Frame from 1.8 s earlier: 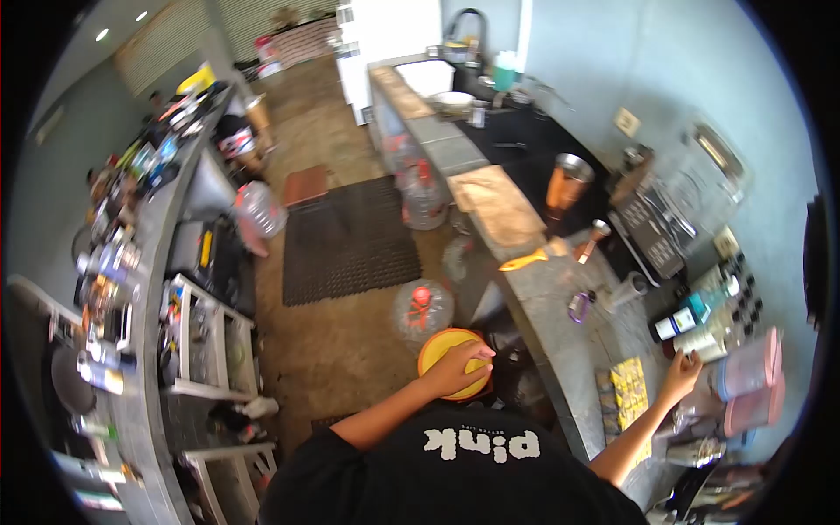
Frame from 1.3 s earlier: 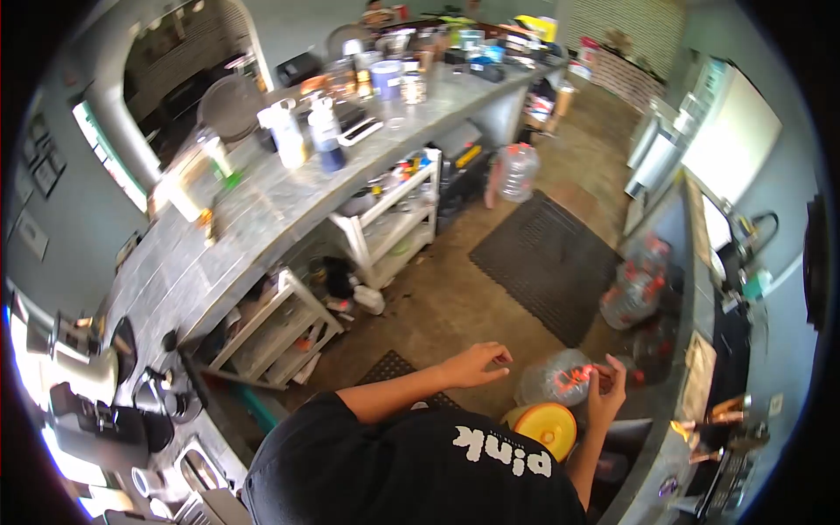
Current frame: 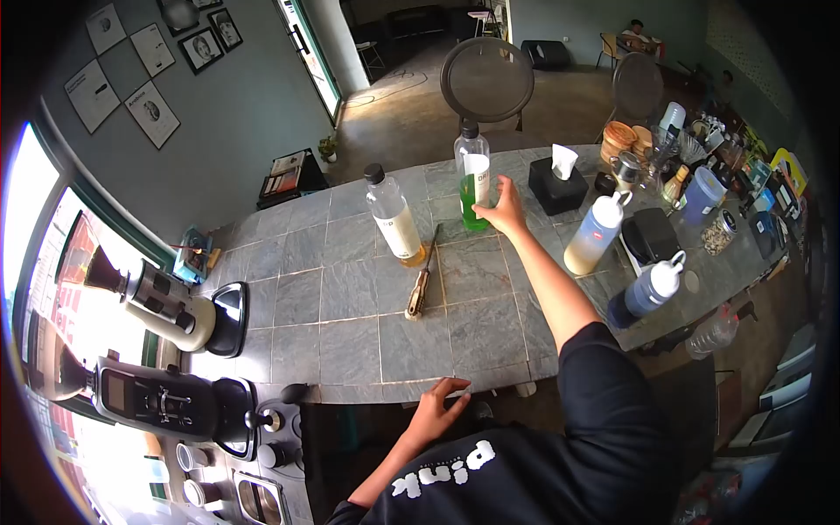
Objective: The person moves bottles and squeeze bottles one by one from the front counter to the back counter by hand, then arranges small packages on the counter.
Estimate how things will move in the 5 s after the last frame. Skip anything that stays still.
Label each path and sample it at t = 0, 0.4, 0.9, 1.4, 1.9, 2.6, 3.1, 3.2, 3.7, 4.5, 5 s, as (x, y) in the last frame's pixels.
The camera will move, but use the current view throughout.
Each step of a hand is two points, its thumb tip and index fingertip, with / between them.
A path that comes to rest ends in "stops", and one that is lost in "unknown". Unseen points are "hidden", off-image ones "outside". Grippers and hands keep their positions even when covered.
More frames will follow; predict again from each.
green syrup bottle with black cap: (474, 180) (475, 180) (547, 250) outside hidden hidden hidden hidden hidden hidden hidden
left hand: (467, 398)/(465, 385) (470, 382)/(469, 369) (491, 413)/(491, 398) outside/(577, 523) outside unknown
right hand: (473, 207)/(497, 179) (461, 206)/(477, 188) (516, 295)/(528, 265) outside unknown

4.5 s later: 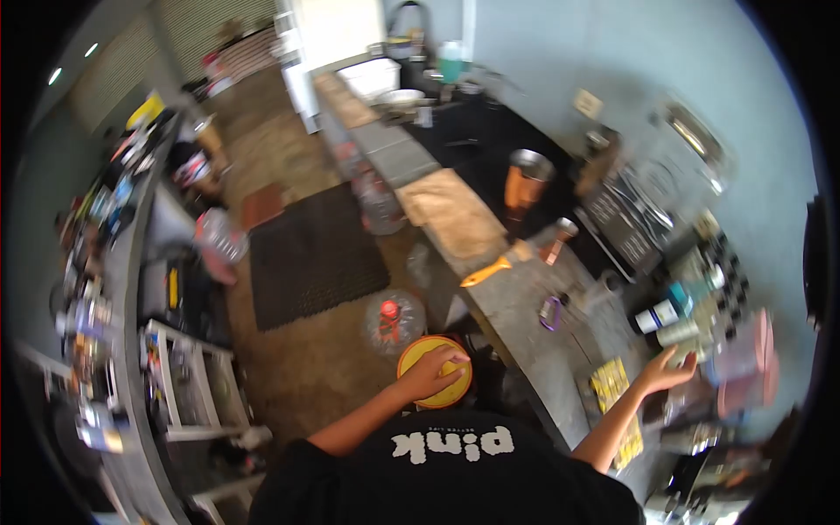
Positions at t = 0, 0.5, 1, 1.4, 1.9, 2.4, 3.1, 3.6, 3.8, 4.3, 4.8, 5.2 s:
nearly empty amber syrup bottle: outside outside outside outside outside outside (118, 493) (173, 451) (205, 443) (332, 405) (597, 353) (667, 323)
left hand: (462, 372)/(464, 360) (348, 414)/(344, 402) (216, 491)/(210, 486) (189, 518)/(186, 514) outside outside (160, 519)/(152, 519) (211, 489)/(196, 473) (236, 483)/(220, 459) (328, 459)/(315, 427) (477, 416)/(483, 383) (467, 416)/(475, 393)
right hand: (674, 343)/(692, 352) (399, 306)/(402, 293) (199, 414)/(190, 407) (174, 502)/(164, 496) outside/(129, 523) outside (132, 512)/(120, 499) (176, 486)/(166, 460) (200, 481)/(196, 452) (302, 453)/(323, 423) (574, 372)/(595, 355) (656, 323)/(669, 333)

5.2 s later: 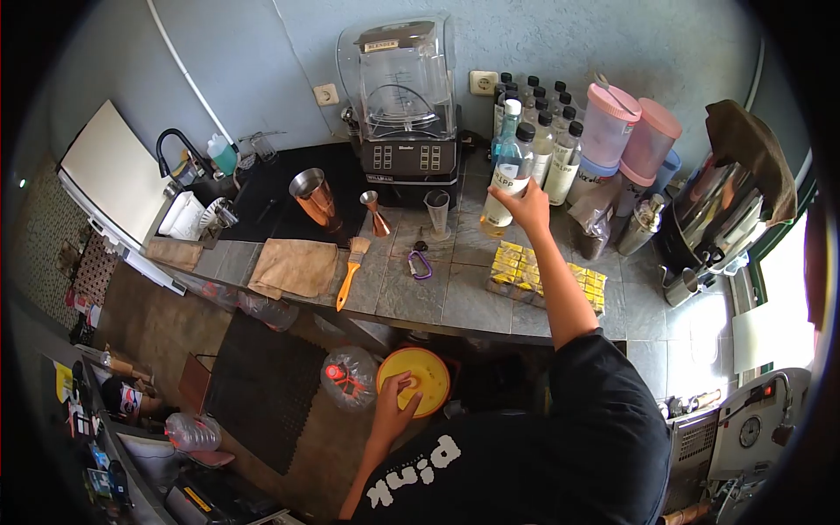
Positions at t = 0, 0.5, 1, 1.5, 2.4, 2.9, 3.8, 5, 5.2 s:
left hand: (421, 395)/(409, 374) (402, 408)/(390, 391) (397, 415)/(384, 399) (353, 479)/(335, 469) outside unknown
right hand: (491, 191)/(517, 184) (490, 190)/(514, 180) (498, 201)/(523, 177) (348, 384)/(340, 373) outside unknown

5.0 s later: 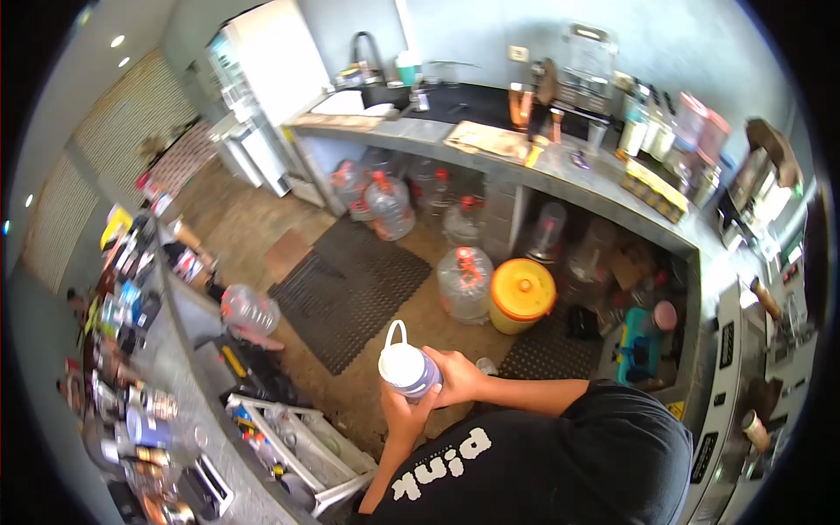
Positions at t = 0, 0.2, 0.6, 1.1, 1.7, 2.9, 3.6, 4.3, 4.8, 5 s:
squeeze bottle of dark sauce: (409, 370) (451, 327) (541, 225) (581, 187) (646, 130) (652, 140) stops
left hand: (438, 387)/(400, 359) (476, 346)/(444, 315) (558, 242)/(535, 215) (594, 200)/(576, 177) (654, 139)/(643, 114) (657, 156)/(652, 129) (632, 162)/(619, 146) (473, 285)/(439, 279) (407, 448)/(375, 467) (386, 499)/(369, 521)
right hand: (423, 398)/(418, 358) (459, 357)/(460, 316) (543, 249)/(548, 220) (580, 202)/(587, 183) (638, 140)/(648, 125) (645, 150)/(651, 143) (645, 152)/(654, 142) (474, 271)/(458, 246) (392, 450)/(354, 444) (355, 497)/(321, 496)

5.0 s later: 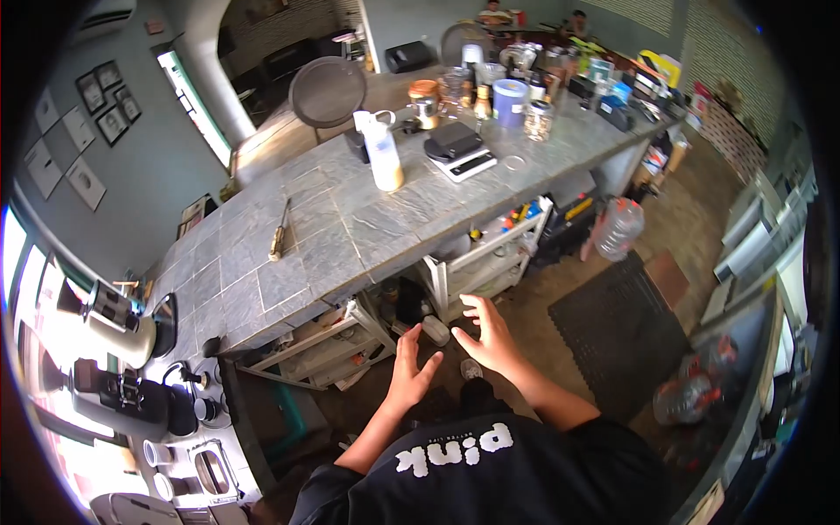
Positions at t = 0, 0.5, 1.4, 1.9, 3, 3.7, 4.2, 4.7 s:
squeeze bottle of yellow sauce: (382, 152) (382, 152) (404, 161) (492, 208) (598, 505) hidden hidden hidden
left hand: (441, 356)/(420, 327) (402, 208)/(380, 196) (424, 169)/(395, 161) (505, 227)/(483, 199) (576, 524)/(614, 500) unknown
right hand: (456, 331)/(465, 297) (420, 211)/(422, 187) (456, 201)/(456, 178) (486, 248)/(489, 209) (563, 500)/(599, 499) unknown

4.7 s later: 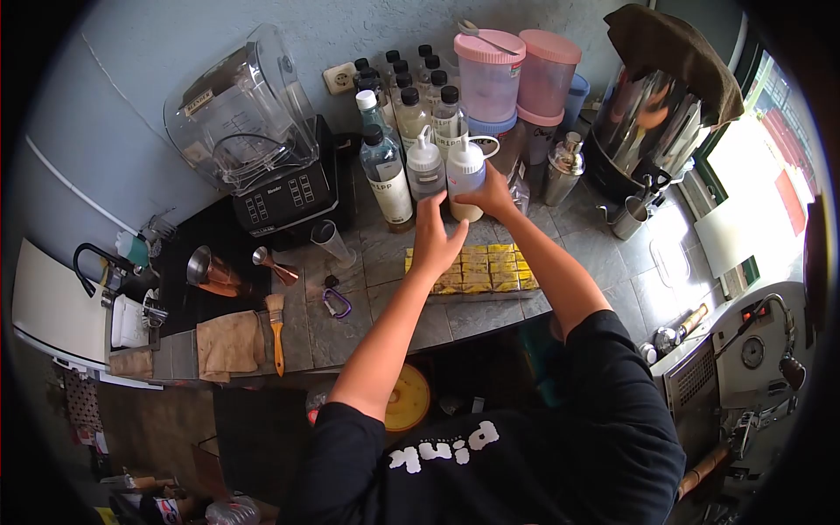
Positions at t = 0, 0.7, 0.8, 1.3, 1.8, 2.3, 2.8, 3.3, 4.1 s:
wrapped pack of yellow cartons: (475, 272) (475, 272) (476, 270) (498, 280) (527, 273) (595, 194) (589, 183) (576, 203) (460, 469)
left hand: (464, 223)/(444, 193) (424, 277)/(406, 269) (420, 273)/(408, 271) (443, 272)/(435, 277) (475, 255)/(461, 242) (566, 233)/(547, 187) (572, 247)/(554, 207) (545, 277)/(528, 235) outside/(308, 522)
right hand: (455, 199)/(471, 162) (443, 294)/(471, 227) (452, 302)/(461, 237) (478, 311)/(476, 251) (504, 298)/(524, 243) (552, 221)/(602, 210) (559, 208)/(610, 203) (553, 226)/(607, 216) (307, 522)/(283, 504)

